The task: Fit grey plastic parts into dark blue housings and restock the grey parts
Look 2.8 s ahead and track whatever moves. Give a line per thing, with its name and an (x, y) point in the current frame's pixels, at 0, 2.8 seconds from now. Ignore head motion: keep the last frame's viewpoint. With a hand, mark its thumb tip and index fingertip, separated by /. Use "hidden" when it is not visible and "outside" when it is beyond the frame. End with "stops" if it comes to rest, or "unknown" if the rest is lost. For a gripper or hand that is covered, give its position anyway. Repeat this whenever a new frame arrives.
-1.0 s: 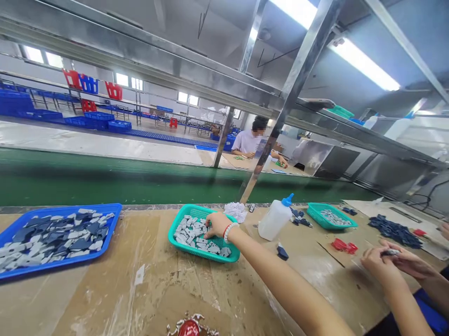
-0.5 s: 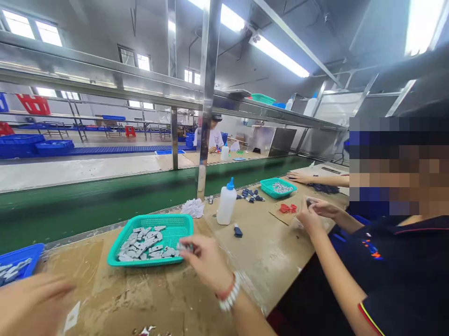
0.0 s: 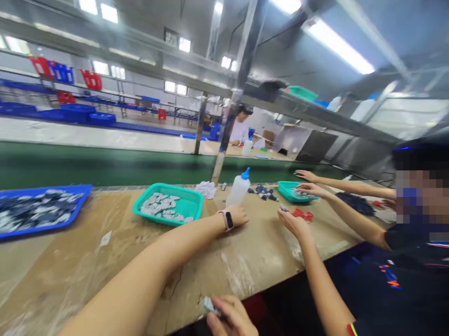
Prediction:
left hand: (250, 225)/(249, 224) (179, 207)/(180, 205)
right hand: (222, 289)/(216, 281) (184, 222)/(184, 219)

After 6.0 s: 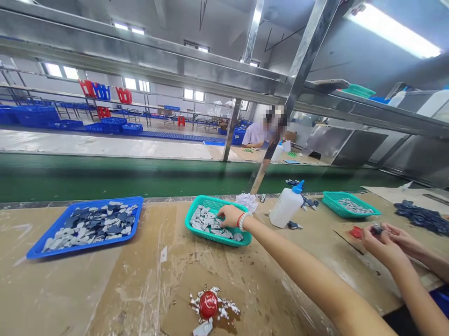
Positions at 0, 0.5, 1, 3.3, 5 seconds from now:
small grey plastic part: hidden (232, 228) hidden outside hidden
right hand: (218, 222)/(218, 218) (237, 237)/(232, 228) (407, 266)/(383, 255) outside (227, 254)/(220, 252)

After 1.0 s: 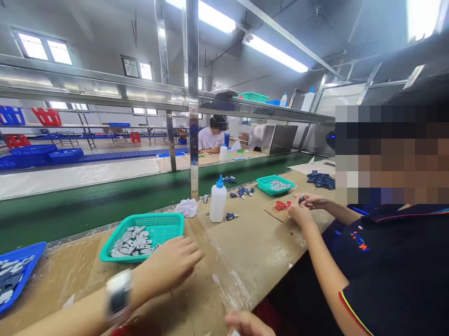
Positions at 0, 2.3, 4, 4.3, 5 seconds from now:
right hand: (269, 237)/(262, 232) outside (141, 284)/(133, 285) (137, 231)/(139, 224) (158, 240)/(156, 238)

